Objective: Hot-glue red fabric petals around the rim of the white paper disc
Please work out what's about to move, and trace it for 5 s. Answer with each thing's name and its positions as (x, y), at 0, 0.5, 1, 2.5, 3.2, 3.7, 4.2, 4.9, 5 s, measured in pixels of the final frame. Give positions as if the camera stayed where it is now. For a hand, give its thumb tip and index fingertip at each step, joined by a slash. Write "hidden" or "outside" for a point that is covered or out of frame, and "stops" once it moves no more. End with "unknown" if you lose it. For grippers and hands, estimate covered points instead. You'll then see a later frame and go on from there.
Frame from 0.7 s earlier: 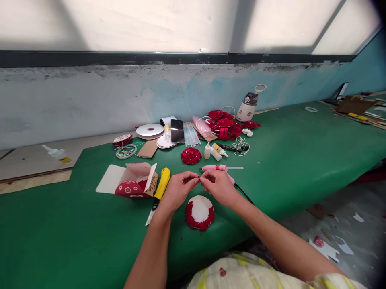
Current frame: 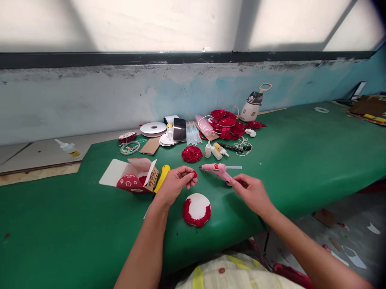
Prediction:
pink hot glue gun: (218, 169) (217, 169) (215, 162) (215, 172) (215, 172) (214, 173) (214, 173) (216, 169) (216, 172)
red fabric petal: (195, 174) (185, 175) (184, 176) (190, 176) (190, 177) (189, 177) (190, 178) (188, 183) (187, 188)
left hand: (197, 174)/(196, 176) (187, 176)/(185, 176) (186, 175)/(186, 176) (191, 176)/(191, 176) (190, 177)/(191, 177) (190, 177)/(191, 178) (190, 177)/(190, 178) (189, 184)/(189, 183) (189, 187)/(188, 187)
right hand: (230, 180)/(229, 185) (215, 179)/(216, 178) (214, 165)/(212, 171) (213, 178)/(220, 185) (213, 179)/(220, 185) (213, 179)/(220, 184) (213, 179)/(219, 184) (215, 174)/(218, 184) (215, 178)/(218, 186)

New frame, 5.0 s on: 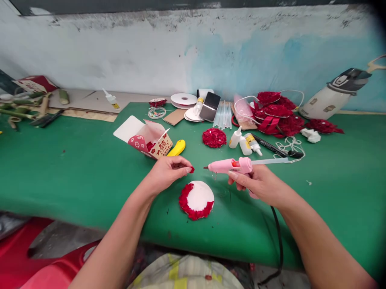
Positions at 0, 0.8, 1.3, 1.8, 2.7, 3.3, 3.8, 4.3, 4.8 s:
pink hot glue gun: (234, 167) (219, 177) (218, 179) (218, 183) (219, 180) (218, 177) (219, 177) (221, 176) (218, 179)
red fabric petal: (192, 170) (190, 179) (188, 176) (187, 176) (193, 178) (195, 182) stops
left hand: (194, 170)/(194, 170) (191, 178)/(190, 180) (188, 175)/(187, 177) (186, 174)/(186, 177) (191, 176)/(191, 180) (192, 181)/(194, 184) (195, 180)/(196, 182) (193, 181)/(193, 184) (193, 181)/(194, 184)
right hand: (229, 173)/(230, 184) (217, 184)/(205, 184) (214, 184)/(209, 189) (214, 188)/(217, 196) (216, 185)/(214, 193) (216, 185)/(217, 196) (219, 186)/(214, 191) (221, 185)/(213, 189) (218, 187)/(209, 189)

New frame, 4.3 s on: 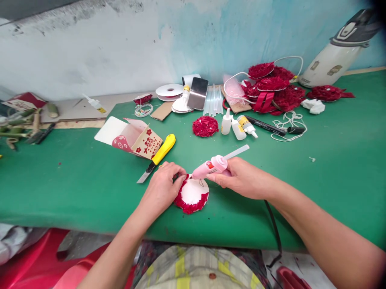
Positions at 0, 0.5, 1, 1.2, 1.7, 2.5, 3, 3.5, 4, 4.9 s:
pink hot glue gun: (210, 167) (208, 170) (205, 176) (205, 180) (204, 182) (206, 181) (207, 187) (205, 191) (208, 196) (207, 193)
right hand: (210, 177)/(204, 181) (207, 179)/(200, 182) (205, 184)/(211, 192) (205, 187)/(218, 192) (204, 189)/(219, 194) (205, 189)/(218, 195) (209, 192)/(217, 197) (212, 196)/(216, 200) (218, 197)/(221, 204) (215, 196)/(218, 201)

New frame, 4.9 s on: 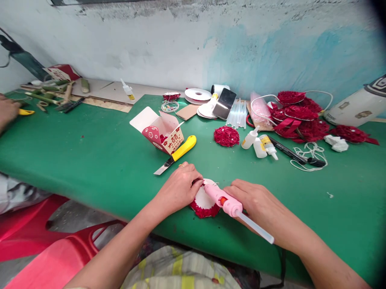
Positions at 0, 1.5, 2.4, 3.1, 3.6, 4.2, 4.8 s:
pink hot glue gun: (224, 200) (224, 197) (225, 190) (229, 185) (227, 187) (225, 189) (230, 184)
right hand: (232, 205)/(234, 211) (231, 203)/(233, 208) (227, 196)/(236, 204) (229, 191)/(242, 200) (227, 193)/(239, 201) (226, 194)/(235, 204) (228, 191)/(237, 203)

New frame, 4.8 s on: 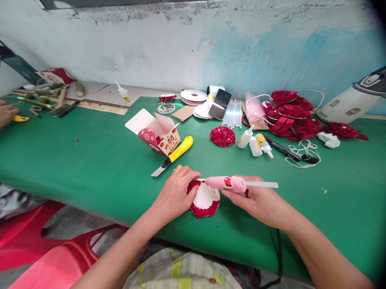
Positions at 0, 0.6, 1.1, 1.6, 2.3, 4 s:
pink hot glue gun: (227, 184) (224, 183) (230, 181) (258, 175) (240, 176) (232, 169)
left hand: (197, 184)/(202, 179) (197, 184)/(203, 178) (199, 185)/(202, 176) (182, 165)/(185, 169) (185, 169)/(186, 169) (184, 169)/(187, 165)
right hand: (225, 190)/(234, 202) (223, 191)/(216, 193) (229, 190)/(222, 194) (255, 181)/(243, 188) (236, 182)/(231, 185) (231, 176)/(236, 180)

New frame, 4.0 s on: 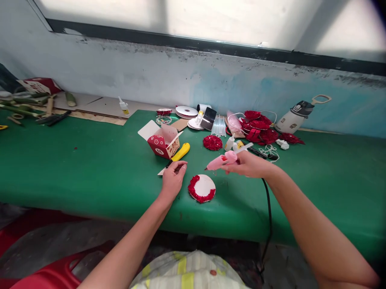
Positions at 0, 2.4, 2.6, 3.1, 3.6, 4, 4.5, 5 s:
pink hot glue gun: (224, 161) (230, 156) stops
red fabric petal: hidden hidden (164, 133) (162, 117) (202, 148) (204, 150) (204, 153) (201, 164)
left hand: (187, 166)/(188, 164) (159, 135)/(163, 135) (159, 133)/(162, 134) (167, 116)/(162, 119) (206, 148)/(201, 147) (208, 148)/(206, 148) (206, 153)/(203, 151) (202, 165)/(199, 163)
right hand: (224, 164)/(227, 169) (227, 161)/(224, 159) (227, 161)/(225, 161) (227, 162)/(226, 165) (228, 162)/(226, 164) (227, 164)/(226, 164) (234, 173)/(232, 171) (205, 166)/(207, 167)

